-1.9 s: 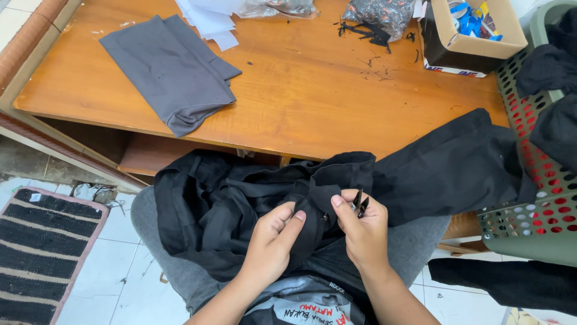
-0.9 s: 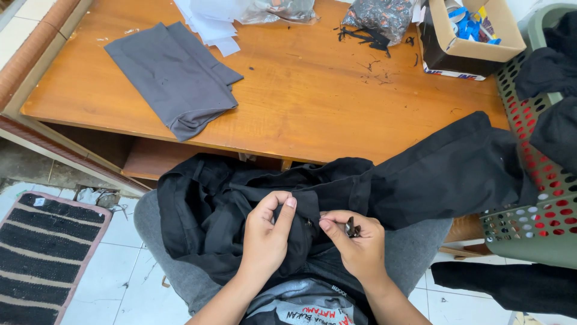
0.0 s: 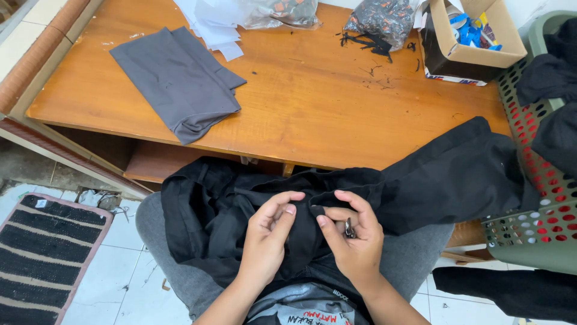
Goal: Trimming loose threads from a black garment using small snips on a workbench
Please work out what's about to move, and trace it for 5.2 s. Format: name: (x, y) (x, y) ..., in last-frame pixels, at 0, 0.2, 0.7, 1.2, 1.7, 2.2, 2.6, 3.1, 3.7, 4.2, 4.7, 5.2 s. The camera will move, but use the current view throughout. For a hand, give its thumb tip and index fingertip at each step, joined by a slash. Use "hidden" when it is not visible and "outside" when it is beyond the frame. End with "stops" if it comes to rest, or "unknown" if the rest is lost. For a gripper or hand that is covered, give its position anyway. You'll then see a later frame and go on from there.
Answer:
black trousers: (316, 199) (317, 197) (318, 199) (317, 201) (307, 201) (318, 197) (317, 198) (321, 200) (319, 202) (317, 202) (319, 202) (328, 206)
small black thread snips: (349, 230) (337, 244) (350, 230) (354, 217) (331, 192) (339, 250) (328, 251) (319, 259) (344, 236) (318, 233) (319, 238) (325, 238)
left hand: (292, 206)/(304, 197) (313, 219)/(307, 206) (302, 216)/(305, 203) (302, 215)/(310, 210) (305, 212)/(290, 234) (302, 206)/(293, 230) (302, 210)/(311, 217) (300, 233)/(312, 219) (300, 230)/(303, 227) (299, 232)/(302, 226) (307, 239)/(308, 229) (312, 243)/(314, 233)
right hand: (322, 217)/(337, 197) (310, 231)/(325, 204) (329, 217)/(337, 198) (329, 208)/(341, 185) (313, 187)/(314, 176) (310, 242)/(317, 228) (309, 234)/(309, 227) (318, 234)/(315, 235) (351, 249)/(325, 223) (322, 239)/(310, 219) (318, 244)/(317, 227) (325, 244)/(324, 231)

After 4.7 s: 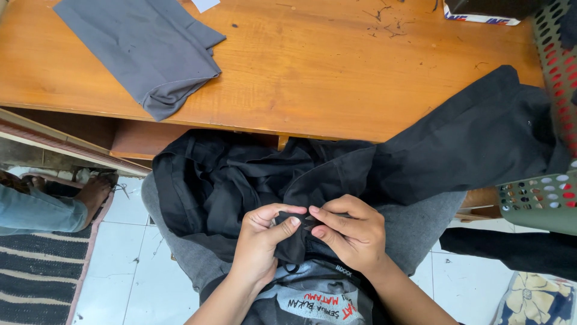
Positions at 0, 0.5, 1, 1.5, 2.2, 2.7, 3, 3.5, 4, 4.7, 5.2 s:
small black thread snips: (316, 221) (322, 222) (322, 222) (319, 222) (316, 221) (316, 220) (317, 219) (317, 217) (318, 217) (318, 212) (353, 223)
left hand: (303, 220)/(304, 209) (309, 224)/(311, 213) (310, 224)/(311, 213) (306, 218)/(309, 210) (305, 215)/(308, 208) (305, 214)/(308, 207) (306, 216)/(309, 208) (302, 214)/(303, 207) (305, 213)/(304, 205) (307, 212)/(306, 205) (315, 220)/(324, 214)
right hand: (314, 228)/(313, 210) (322, 229)/(320, 214) (326, 226)/(322, 216) (320, 225)/(325, 216) (320, 225)/(324, 216) (320, 225)/(323, 216) (322, 222)/(325, 215) (337, 229)/(321, 219) (335, 223)/(324, 214) (331, 217)/(323, 209) (320, 223)/(326, 212)

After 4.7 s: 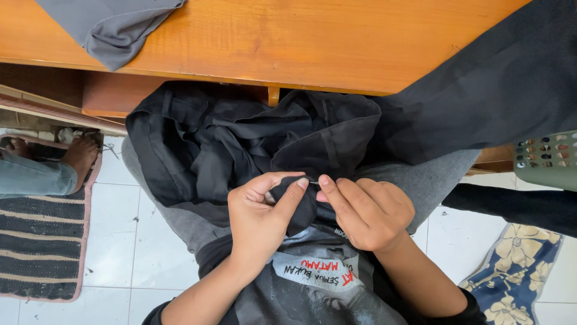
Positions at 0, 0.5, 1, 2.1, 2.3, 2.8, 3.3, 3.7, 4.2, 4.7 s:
black trousers: (310, 146) (315, 149) (325, 153) (326, 142) (325, 135) (324, 147) (320, 145) (320, 147) (319, 148) (324, 150)
small black thread snips: (316, 182) (356, 193) (375, 165) (379, 163) (375, 159) (365, 165) (378, 171) (371, 178) (356, 182) (341, 201)
left hand: (302, 181)/(301, 173) (311, 190)/(322, 184) (319, 202)/(318, 203) (344, 188)/(312, 135) (333, 177)/(329, 139) (302, 178)/(315, 147) (290, 162)/(293, 146) (289, 154)/(299, 148) (291, 154)/(305, 151) (314, 177)/(319, 163)
right hand: (330, 188)/(321, 179) (318, 194)/(324, 181) (363, 142)/(368, 138) (350, 162)/(351, 148) (343, 160)/(347, 143) (370, 165)/(344, 159) (355, 164)/(353, 158) (350, 168)/(357, 172) (334, 170)/(330, 163) (334, 177)/(331, 181)

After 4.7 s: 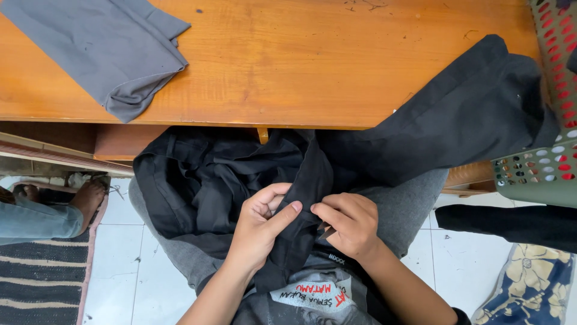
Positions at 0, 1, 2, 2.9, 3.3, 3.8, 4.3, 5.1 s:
black trousers: (307, 181) (306, 181) (304, 181) (307, 181) (304, 180) (299, 185) (292, 185) (327, 201)
small black thread snips: (325, 226) (346, 210) (324, 212) (344, 204) (359, 196) (360, 161) (341, 210) (465, 223)
left hand: (300, 205)/(303, 192) (297, 207)/(303, 195) (288, 201)/(293, 195) (289, 201)/(291, 195) (284, 214)/(287, 198) (278, 229)/(285, 223) (255, 219)/(261, 211) (299, 303)/(304, 239)
right hand: (317, 205)/(315, 208) (329, 197)/(329, 201) (317, 211)/(320, 205) (323, 213)/(328, 190) (348, 185)/(336, 199) (350, 148)/(330, 139) (334, 195)/(345, 216) (428, 201)/(447, 231)

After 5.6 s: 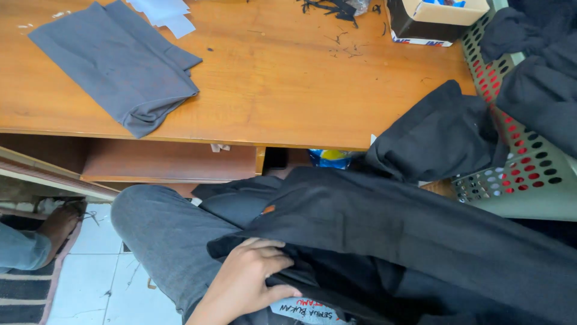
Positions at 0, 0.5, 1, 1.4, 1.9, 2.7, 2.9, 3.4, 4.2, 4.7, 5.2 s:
black trousers: (388, 230) (365, 226) (280, 119) (284, 131) (285, 116) (316, 97) (319, 89) (324, 84) (327, 80) (323, 82) (315, 78)
small black thread snips: hidden hidden hidden (393, 52) (392, 45) (347, 18) (361, 10) (360, 8) outside (366, 5) outside
left hand: (303, 294)/(291, 268) (196, 234)/(233, 213) (134, 67)/(103, 53) (162, 72)/(152, 77) (168, 70)/(158, 76) (316, 64)/(315, 54) (319, 58)/(321, 53) (344, 35)/(335, 39) (338, 36)/(339, 33) (326, 31)/(330, 34) (291, 50)/(302, 53)

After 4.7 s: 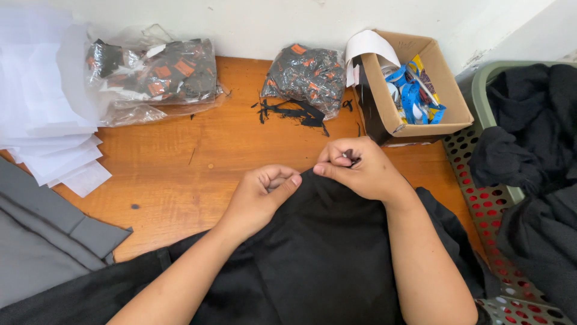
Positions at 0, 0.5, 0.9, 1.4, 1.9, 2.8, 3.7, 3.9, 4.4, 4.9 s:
black trousers: (302, 262) (292, 265) (293, 268) (303, 269) (299, 267) (298, 270) (296, 273) (294, 274) (292, 272) (290, 271)
small black thread snips: (349, 158) (369, 147) (366, 153) (358, 165) (350, 178) hidden (307, 208) (305, 208) stops
left hand: (300, 182)/(305, 177) (256, 225)/(271, 213) (301, 225)/(303, 214) (312, 215)/(311, 204) (297, 198)/(302, 205) (297, 194)/(298, 200) (304, 220)/(303, 212) (304, 220)/(303, 213) (302, 216)/(298, 213) (300, 211)/(299, 210)
right hand: (314, 167)/(352, 168) (330, 143)/(366, 159) (325, 149)/(362, 166) (285, 172)/(313, 182) (314, 206)/(309, 192) (300, 184)/(306, 198) (309, 182)/(324, 199) (306, 183)/(322, 199) (305, 180)/(321, 198) (304, 177)/(324, 199)

